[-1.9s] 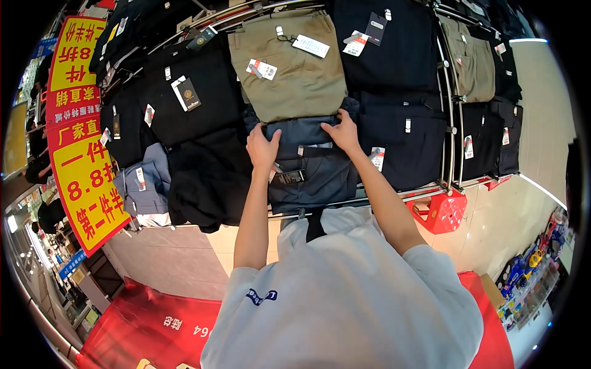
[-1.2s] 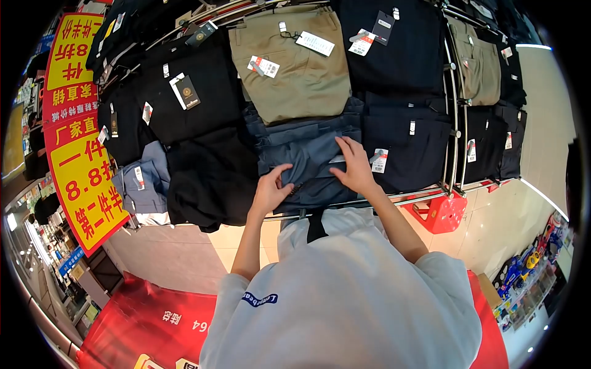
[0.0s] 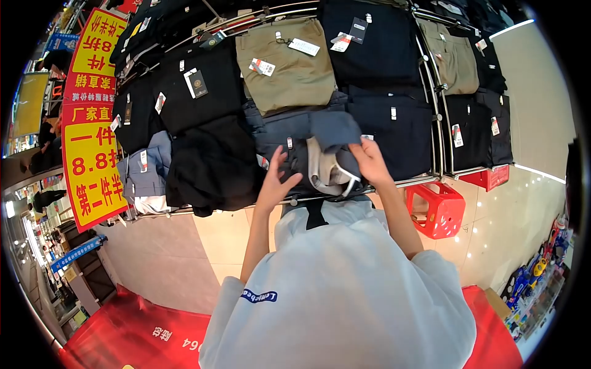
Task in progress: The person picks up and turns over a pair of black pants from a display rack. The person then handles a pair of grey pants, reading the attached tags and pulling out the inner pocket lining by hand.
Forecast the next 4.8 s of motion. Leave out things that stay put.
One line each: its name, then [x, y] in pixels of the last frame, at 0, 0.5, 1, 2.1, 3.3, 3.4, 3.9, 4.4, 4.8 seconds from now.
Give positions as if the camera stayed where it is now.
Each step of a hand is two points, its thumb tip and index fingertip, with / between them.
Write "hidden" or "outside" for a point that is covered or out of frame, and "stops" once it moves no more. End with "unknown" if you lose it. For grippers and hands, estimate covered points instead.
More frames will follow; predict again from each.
grey pants with black hang tags: [331, 155] [396, 153] [394, 152] [401, 142] stops
folded dark grey pants: [288, 152] [288, 152] [288, 152] [303, 160] [296, 146] [295, 143] [289, 131] [295, 141] [296, 151]
left hand: [300, 176]/[281, 148] [343, 180]/[332, 162] [304, 182]/[295, 172] [283, 145]/[282, 137] [269, 164]/[274, 159] [267, 162]/[272, 157] [269, 134]/[272, 132] [282, 154]/[281, 148] [282, 166]/[279, 160]
right hand: [348, 144]/[341, 146] [442, 127]/[429, 133] [433, 120]/[440, 117] [317, 140]/[315, 126] [327, 164]/[327, 159] [325, 163]/[326, 158] [324, 134]/[324, 130] [324, 143]/[329, 138] [354, 151]/[364, 134]

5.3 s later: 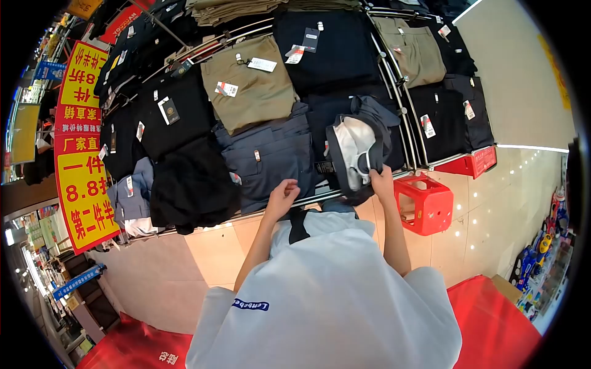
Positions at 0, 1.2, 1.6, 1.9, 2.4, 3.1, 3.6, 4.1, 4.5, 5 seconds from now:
grey pants with black hang tags: [362, 149] [280, 195] [274, 190] [270, 184] [298, 169] [298, 170] [303, 165] [311, 160] [304, 157] [303, 159]
left hand: [299, 190]/[296, 182] [228, 229]/[218, 221] [215, 205]/[218, 201] [202, 183]/[202, 173] [233, 160]/[234, 169] [235, 166]/[238, 175] [264, 183]/[261, 183] [280, 185]/[271, 177] [275, 182]/[266, 180] [278, 177]/[272, 172]
right hand: [370, 171]/[369, 172] [365, 174]/[362, 162] [337, 184]/[327, 170] [339, 197]/[339, 191] [378, 142]/[372, 158] [344, 150]/[349, 150] [284, 178]/[284, 167] [293, 173]/[294, 165] [292, 176]/[292, 169] [291, 176]/[292, 172]

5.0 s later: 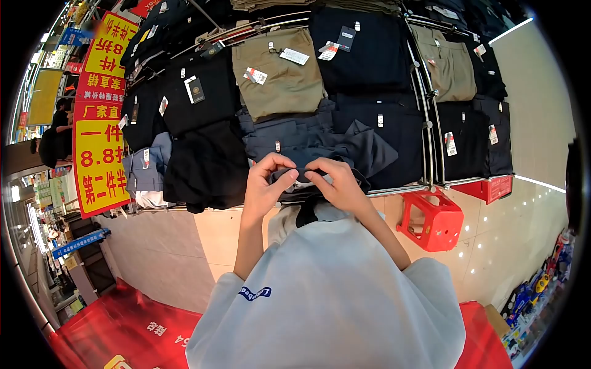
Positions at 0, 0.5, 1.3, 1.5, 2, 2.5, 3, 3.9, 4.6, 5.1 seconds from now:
left hand: [296, 173]/[291, 168] [283, 164]/[282, 152] [298, 169]/[302, 167] [300, 171]/[303, 167] [287, 165]/[288, 149] [285, 172]/[298, 159] [284, 167]/[293, 156] [294, 157]/[303, 148] [300, 161]/[300, 145] [306, 169]/[296, 142]
right hand: [310, 174]/[311, 171] [327, 153]/[326, 165] [311, 166]/[312, 159] [311, 165]/[314, 163] [341, 131]/[342, 138] [364, 113]/[362, 120] [346, 133]/[348, 132] [320, 154]/[322, 150] [317, 156]/[319, 161] [313, 163]/[317, 159]

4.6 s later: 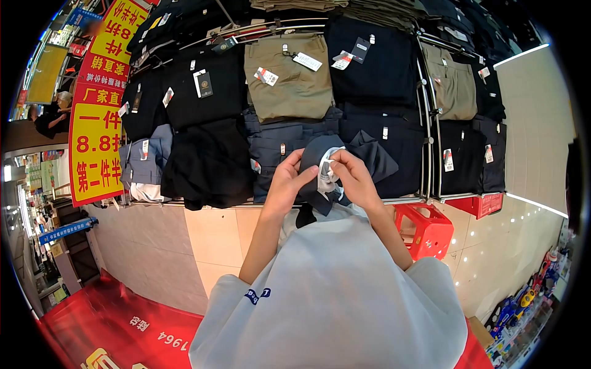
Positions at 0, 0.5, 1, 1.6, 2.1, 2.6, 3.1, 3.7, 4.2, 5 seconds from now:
grey pants with black hang tags: [328, 166] [328, 164] [335, 159] [343, 162] [342, 164] [339, 167] [342, 163] [337, 161] stops
left hand: [317, 168]/[316, 151] [322, 176]/[313, 148] [331, 187]/[340, 174] [348, 213]/[358, 196] [331, 196]/[333, 180] [325, 191]/[323, 176] [312, 180]/[315, 167] [314, 180]/[311, 163] [313, 178]/[315, 163] [319, 178]/[314, 164]
right hand: [332, 164]/[333, 169] [329, 170]/[332, 167] [323, 182]/[321, 171] [328, 180]/[325, 165] [337, 168]/[324, 161] [342, 158]/[333, 158] [368, 155]/[357, 155] [347, 165]/[350, 145] [333, 169]/[337, 177] [321, 188]/[323, 174]

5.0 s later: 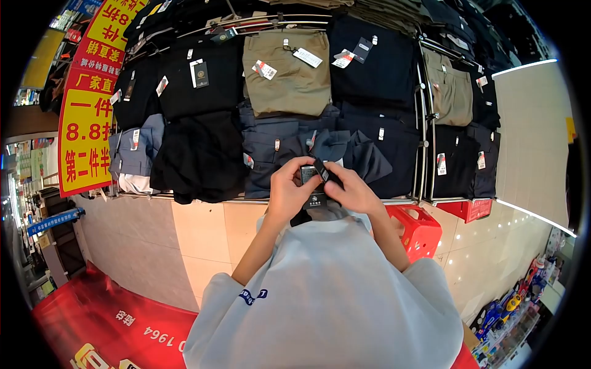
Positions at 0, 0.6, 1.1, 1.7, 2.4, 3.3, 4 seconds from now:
left hand: [318, 176]/[313, 162] [316, 177]/[310, 154] [311, 177]/[311, 152] [307, 182]/[310, 151] [305, 182]/[307, 149] [305, 185]/[306, 149] [302, 187]/[303, 149]
right hand: [321, 186]/[322, 172] [337, 162]/[331, 185] [340, 160]/[339, 184] [340, 158]/[338, 181] [337, 159]/[337, 179] [336, 158]/[337, 179] [329, 166]/[324, 173]

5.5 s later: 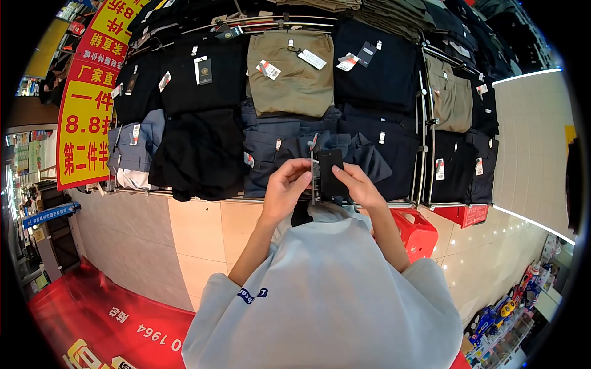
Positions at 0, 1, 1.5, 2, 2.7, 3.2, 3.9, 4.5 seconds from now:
right hand: [333, 166]/[323, 176] [336, 158]/[323, 174] [336, 159]/[322, 174] [335, 159]/[321, 175] [335, 157]/[318, 168] [336, 160]/[322, 165] [333, 172]/[329, 164] [332, 174]/[328, 168]

